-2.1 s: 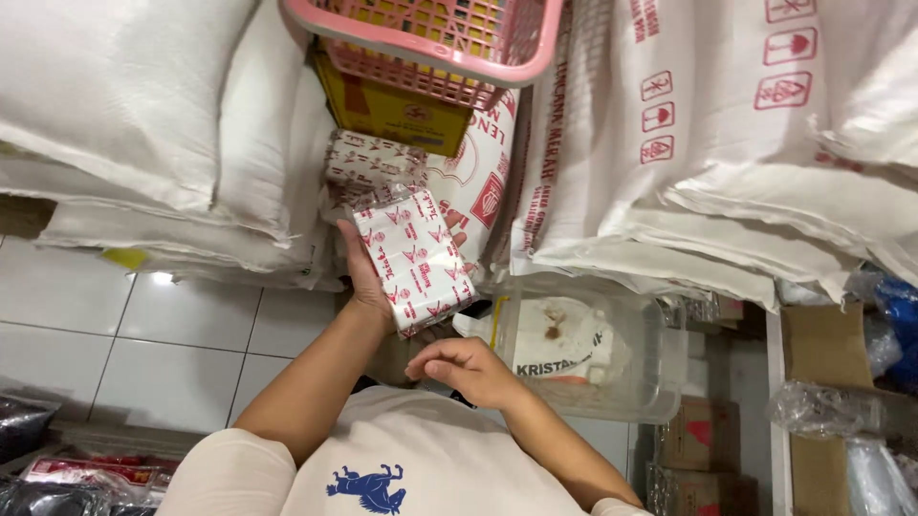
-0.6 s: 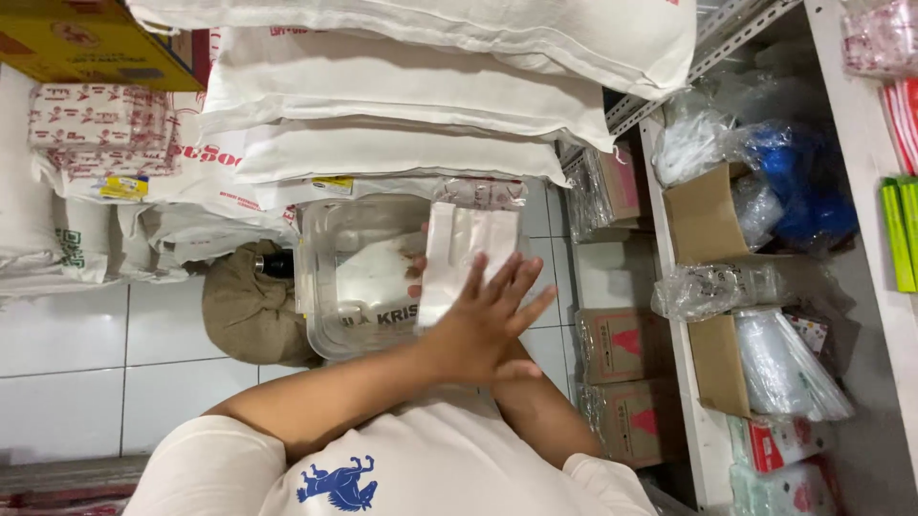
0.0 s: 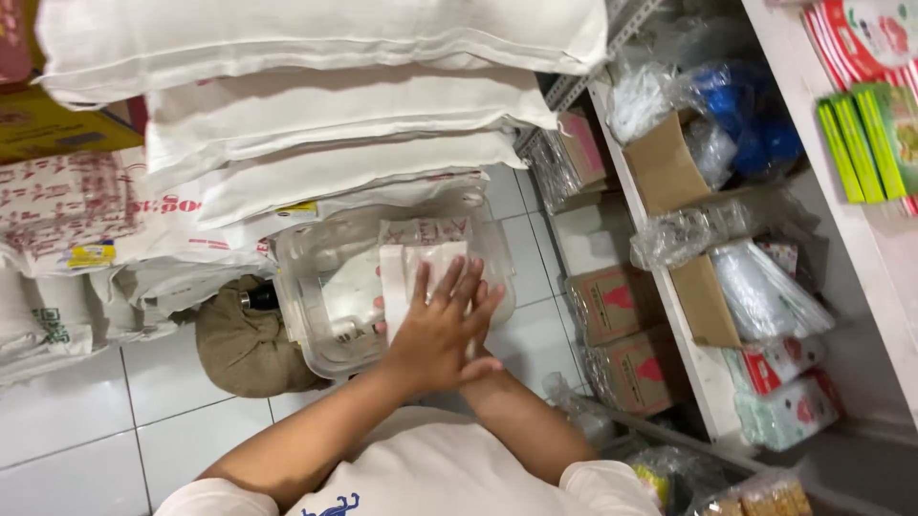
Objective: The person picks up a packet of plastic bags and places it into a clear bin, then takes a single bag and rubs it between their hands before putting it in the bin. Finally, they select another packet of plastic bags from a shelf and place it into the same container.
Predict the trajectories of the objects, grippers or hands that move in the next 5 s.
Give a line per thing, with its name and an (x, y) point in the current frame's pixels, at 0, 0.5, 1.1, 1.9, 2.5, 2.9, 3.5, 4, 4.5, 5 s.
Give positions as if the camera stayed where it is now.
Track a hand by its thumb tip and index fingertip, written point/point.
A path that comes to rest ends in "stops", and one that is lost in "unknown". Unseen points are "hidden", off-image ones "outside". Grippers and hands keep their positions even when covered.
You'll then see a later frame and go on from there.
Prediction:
white packet of plastic bags with red print: (425, 280) (533, 290) (657, 217) (744, 47) outside outside stops
left hand: (501, 361)/(495, 284) (529, 382)/(536, 307) (638, 250)/(634, 252) (723, 42)/(718, 57) outside outside (693, 148)/(686, 157) (609, 220)/(607, 225) (378, 327)/(393, 326) (352, 344)/(366, 339)
right hand: (486, 283)/(431, 248) (540, 269)/(504, 259) (758, 189)/(718, 172) (835, 35)/(824, 24) outside outside (746, 152)/(746, 131) (642, 224)/(634, 207) (473, 295)/(461, 288) (425, 295)/(414, 292)

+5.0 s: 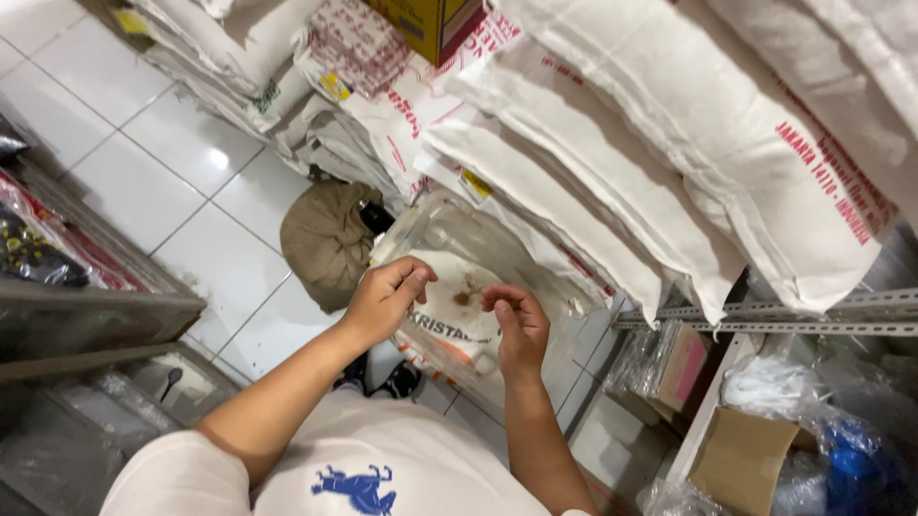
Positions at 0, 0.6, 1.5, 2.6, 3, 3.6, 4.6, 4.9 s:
white packet of plastic bags with red print: (359, 39) (359, 39) (391, 42) (328, 96) (392, 204) (450, 257) (465, 282) (462, 278)
left hand: (424, 270)/(431, 279) (338, 168)/(352, 180) (355, 11)/(355, 13) (300, 29)/(365, 67) (397, 148)/(428, 173) (459, 208)/(495, 244) (479, 275)/(527, 210) (470, 266)/(515, 222)
right hand: (500, 302)/(494, 291) (413, 220)/(405, 212) (392, 52)/(395, 51) (329, 105)/(357, 79) (384, 188)/(437, 144) (461, 248)/(525, 220) (516, 318)/(514, 243) (513, 318)/(500, 243)

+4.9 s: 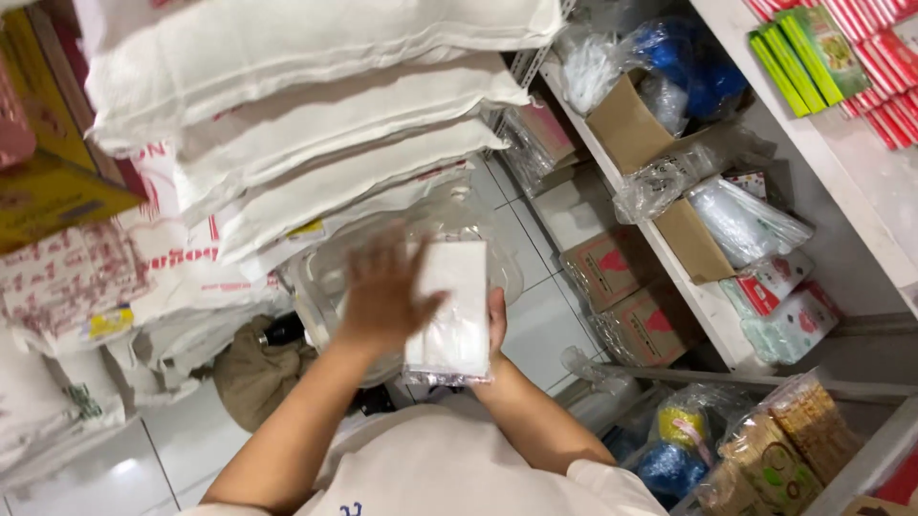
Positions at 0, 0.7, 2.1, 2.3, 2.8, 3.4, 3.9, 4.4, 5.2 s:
white packet of plastic bags with red print: (449, 308) (495, 296) (687, 8) outside outside outside outside outside hidden
left hand: (442, 297)/(420, 239) (456, 249)/(503, 237) outside/(643, 10) outside outside outside/(654, 2) (632, 128)/(633, 145) (548, 194)/(549, 205) (324, 342)/(337, 348)
right hand: (506, 284)/(434, 262) (470, 309)/(489, 236) outside outside outside (736, 23)/(715, 16) (720, 131)/(707, 134) (613, 181)/(605, 184) (391, 314)/(387, 320)

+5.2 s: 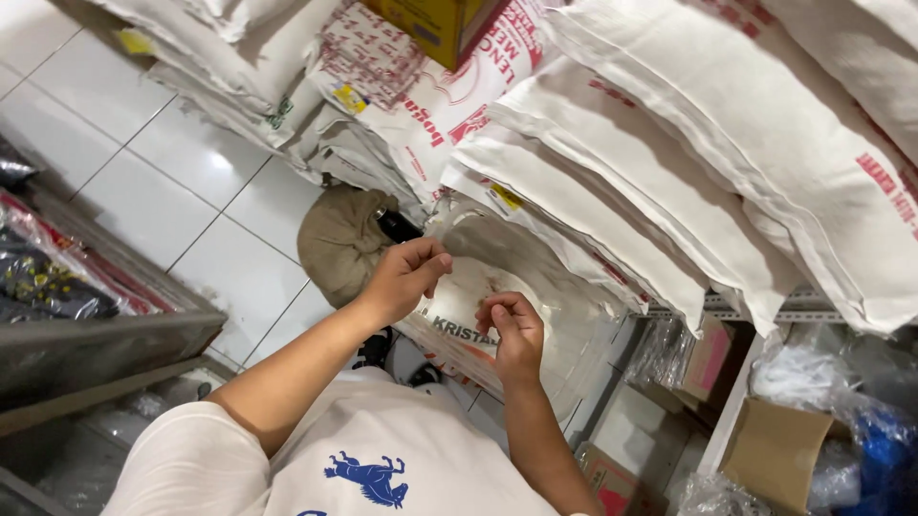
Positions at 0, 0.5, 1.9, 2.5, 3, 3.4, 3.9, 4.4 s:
white packet of plastic bags with red print: (372, 52) (372, 52) (380, 21) (345, 60) (268, 24) (362, 127) (416, 221) (457, 235)
left hand: (448, 259)/(446, 273) (445, 254)/(444, 268) (389, 63)/(383, 75) (343, 116)/(342, 128) (293, 25)/(349, 25) (371, 135)/(440, 152) (403, 208)/(454, 225) (444, 215)/(475, 207)
right hand: (497, 306)/(489, 305) (499, 283)/(490, 284) (415, 94)/(420, 93) (413, 138)/(414, 139) (348, 151)/(375, 138) (312, 220)/(340, 158) (355, 277)/(390, 212) (446, 258)/(485, 226)

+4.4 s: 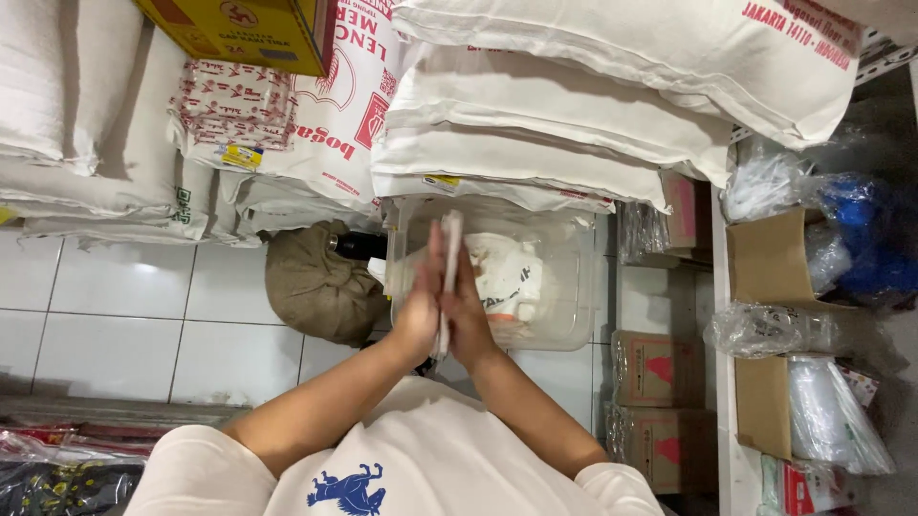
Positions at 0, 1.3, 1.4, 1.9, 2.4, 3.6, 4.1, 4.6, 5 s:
white packet of plastic bags with red print: (449, 284) (691, 338) (764, 347) (802, 320) (867, 244) outside stops
left hand: (419, 262)/(438, 231) (749, 427)/(761, 336) (790, 465)/(819, 381) (830, 348)/(821, 344) (887, 247)/(875, 260) outside/(917, 119) (824, 216)/(802, 234) (731, 310)/(717, 330) (689, 322)/(675, 342)
right hand: (443, 298)/(456, 240) (771, 351)/(704, 301) (811, 359)/(749, 306) outside/(892, 320) outside outside (908, 260)/(908, 239) (765, 337)/(753, 320) (720, 340)/(709, 323)

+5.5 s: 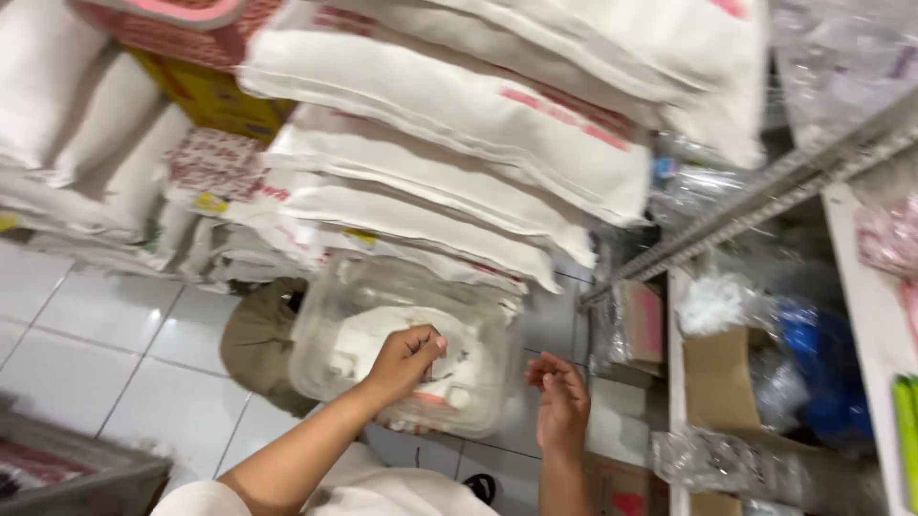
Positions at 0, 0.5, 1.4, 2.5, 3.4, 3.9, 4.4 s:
white packet of plastic bags with red print: (215, 161) (215, 161) (215, 161) (243, 144) (16, 171) (28, 179) (128, 209)
left hand: (445, 343)/(439, 361) (356, 316)/(360, 333) (345, 326)/(347, 338) (86, 262)/(99, 273) (82, 170)/(173, 181) (129, 185)/(214, 190) (188, 202)/(260, 202)
right hand: (550, 376)/(545, 356) (464, 329)/(458, 312) (438, 323)/(431, 307) (305, 181)/(298, 185) (225, 212)/(243, 204) (203, 223)/(247, 176) (250, 253)/(278, 195)

